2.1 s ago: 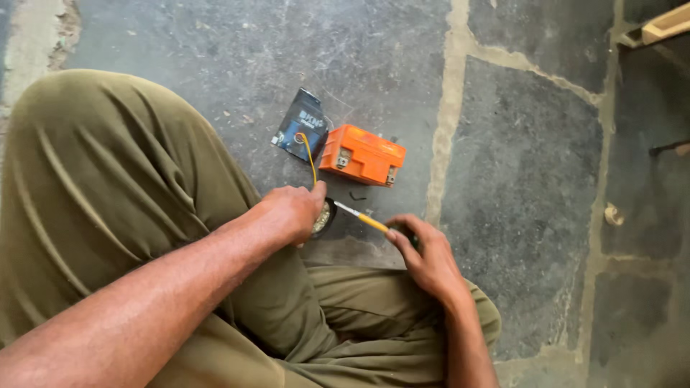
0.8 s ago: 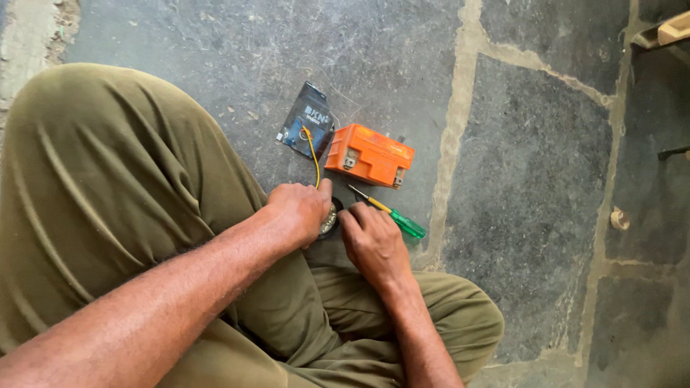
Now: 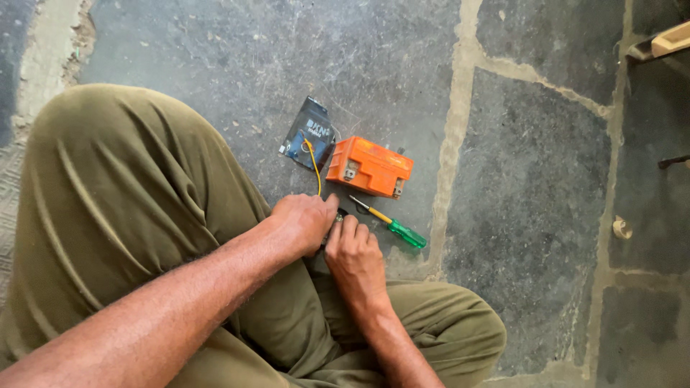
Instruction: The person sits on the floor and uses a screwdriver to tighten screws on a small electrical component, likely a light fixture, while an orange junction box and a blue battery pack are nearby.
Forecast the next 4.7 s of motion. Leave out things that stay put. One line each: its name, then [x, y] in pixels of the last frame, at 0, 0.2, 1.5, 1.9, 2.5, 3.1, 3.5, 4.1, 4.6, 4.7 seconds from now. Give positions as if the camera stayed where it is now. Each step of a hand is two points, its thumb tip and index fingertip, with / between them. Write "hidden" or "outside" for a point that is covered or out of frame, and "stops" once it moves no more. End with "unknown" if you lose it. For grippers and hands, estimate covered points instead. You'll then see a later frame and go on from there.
green-handled screwdriver: [390, 223] [390, 223] [390, 223] [390, 223] [390, 223] [391, 224] [418, 226] [423, 227] [431, 230] [432, 230]
round black LED lamp with yellow wire: [332, 224] [333, 229] [329, 232] [329, 230] [331, 230] [339, 228] [331, 240] [319, 249] [342, 238] [341, 240]
left hand: [312, 242]/[322, 212] [311, 248]/[324, 207] [313, 235]/[317, 212] [309, 244]/[315, 213] [312, 253]/[316, 212] [327, 233]/[340, 204] [323, 243]/[335, 209] [329, 221]/[326, 222] [347, 228]/[355, 216] [349, 232]/[356, 220]
right hand: [343, 235]/[345, 235] [357, 231]/[358, 224] [350, 229]/[351, 222] [352, 234]/[353, 227] [353, 253]/[345, 224] [401, 246]/[411, 227] [437, 231]/[442, 222] [435, 227]/[447, 221] [446, 234]/[457, 227] [448, 233]/[458, 226]

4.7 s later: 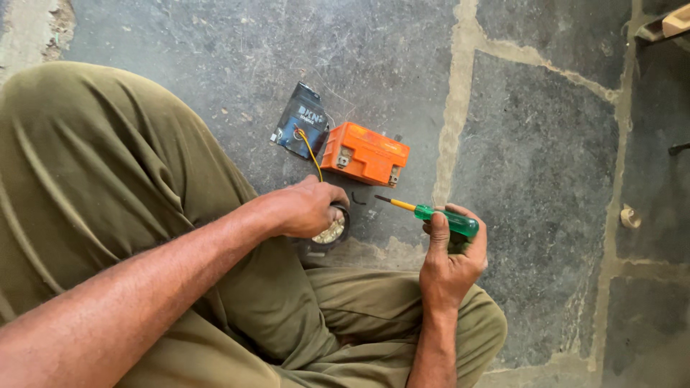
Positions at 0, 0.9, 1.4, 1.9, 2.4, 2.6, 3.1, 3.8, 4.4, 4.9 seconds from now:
green-handled screwdriver: [422, 211] [448, 237] [427, 241] [422, 240] [419, 238] [419, 237] [412, 234] [396, 238] [407, 235] [388, 239]
round black LED lamp with yellow wire: [330, 225] [335, 222] [337, 223] [334, 222] [333, 221] [334, 221] [331, 222] [332, 213] [333, 207] [332, 206]
left hand: [337, 216]/[346, 204] [352, 213]/[353, 208] [351, 212]/[351, 207] [348, 212]/[349, 205] [347, 210]/[348, 204] [346, 209]/[347, 204] [344, 213]/[342, 203] [341, 213]/[340, 196] [342, 207]/[340, 195] [337, 207]/[335, 192]
right hand: [438, 215]/[450, 208] [483, 255]/[529, 252] [459, 253]/[510, 250] [454, 253]/[504, 246] [450, 253]/[502, 246] [447, 251]/[501, 243] [434, 241]/[489, 238] [417, 256]/[457, 253] [435, 246]/[467, 247] [409, 254]/[442, 257]

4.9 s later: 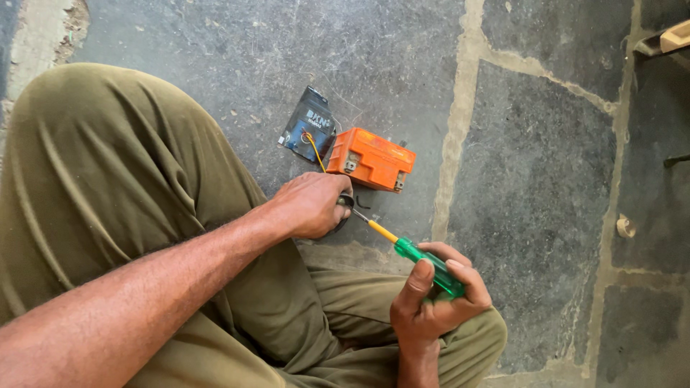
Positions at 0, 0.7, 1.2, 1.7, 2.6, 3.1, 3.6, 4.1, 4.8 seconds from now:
green-handled screwdriver: [402, 246] [411, 243] [410, 243] [411, 240] [400, 231] [397, 233] [390, 240] [387, 245] [381, 237]
round black LED lamp with yellow wire: [342, 211] [343, 209] [343, 208] [343, 206] [340, 197] [339, 197] [334, 198] [333, 198] [330, 195]
left hand: [347, 212]/[344, 196] [348, 210]/[346, 199] [348, 210]/[346, 199] [347, 210]/[344, 197] [338, 204]/[335, 192] [337, 203]/[334, 191] [328, 201]/[328, 190] [328, 200]/[326, 189] [312, 204]/[327, 186]
right hand: [422, 262]/[454, 265] [439, 258]/[464, 263] [435, 258]/[462, 264] [431, 251]/[463, 256] [417, 244]/[445, 243] [412, 246]/[441, 248] [399, 256]/[430, 255] [398, 261]/[419, 254] [388, 258]/[406, 247]

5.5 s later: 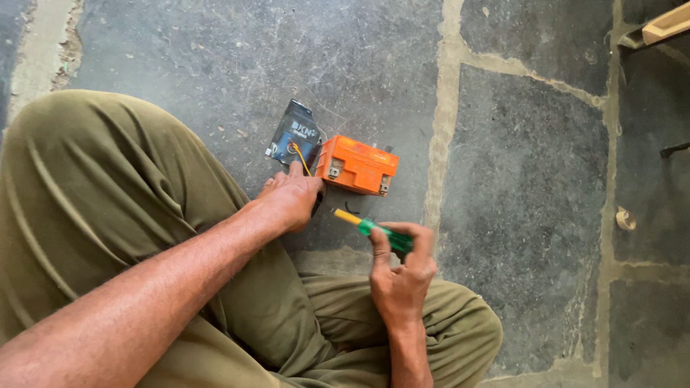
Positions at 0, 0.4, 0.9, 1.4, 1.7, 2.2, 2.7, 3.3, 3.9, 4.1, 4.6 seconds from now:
green-handled screwdriver: [365, 226] [365, 234] [360, 234] [359, 233] [359, 231] [359, 234] [358, 234] [343, 237] [355, 235] [361, 229] [360, 227]
right hand: [373, 231]/[391, 227] [374, 242]/[393, 239] [370, 243]/[389, 239] [370, 241]/[388, 239] [371, 240]/[389, 238] [370, 242]/[387, 241] [370, 242]/[387, 242] [346, 256]/[365, 252] [366, 251]/[382, 245] [375, 238]/[390, 233] [376, 234]/[390, 232]

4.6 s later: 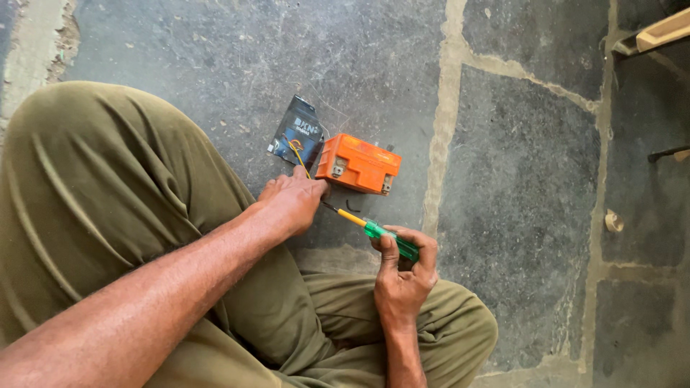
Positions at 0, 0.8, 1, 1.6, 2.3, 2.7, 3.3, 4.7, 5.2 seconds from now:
left hand: [306, 205]/[317, 193] [302, 213]/[321, 198] [299, 215]/[322, 198] [299, 218]/[330, 206] [299, 219]/[330, 210] [301, 219]/[330, 210] [309, 213]/[323, 206] [313, 209]/[318, 196] [314, 208]/[317, 197]
right hand: [386, 236]/[400, 234] [378, 240]/[397, 237] [379, 235]/[399, 235] [380, 215]/[402, 214] [381, 228]/[403, 230] [385, 238]/[405, 235] [377, 242]/[400, 239] [380, 245]/[400, 241] [376, 247]/[395, 243]

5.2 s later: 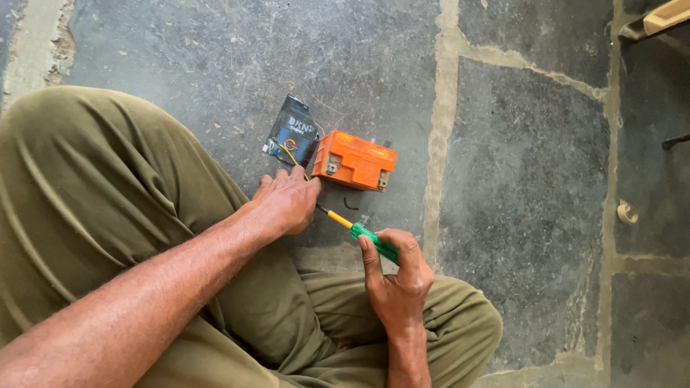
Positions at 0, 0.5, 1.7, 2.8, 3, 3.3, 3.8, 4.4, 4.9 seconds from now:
green-handled screwdriver: [356, 230] [356, 227] [358, 228] [377, 221] [359, 232] [322, 223] [327, 199] stops
round black LED lamp with yellow wire: [316, 202] [316, 200] [314, 198] [308, 200] [303, 200] [285, 201] [292, 187] [290, 188] [291, 197]
left hand: [307, 204]/[310, 194] [305, 205]/[309, 193] [303, 202]/[309, 190] [297, 201]/[305, 181] [291, 194]/[297, 173] [278, 160]/[281, 162] [274, 168]/[284, 157] [276, 170]/[289, 155] [274, 186]/[276, 177]
right hand: [365, 240]/[383, 235] [363, 238]/[381, 233] [364, 235]/[385, 234] [389, 229]/[406, 229] [366, 246]/[382, 233] [326, 239]/[333, 229] [304, 225]/[305, 222] [320, 195]/[322, 190] [319, 212]/[317, 203]

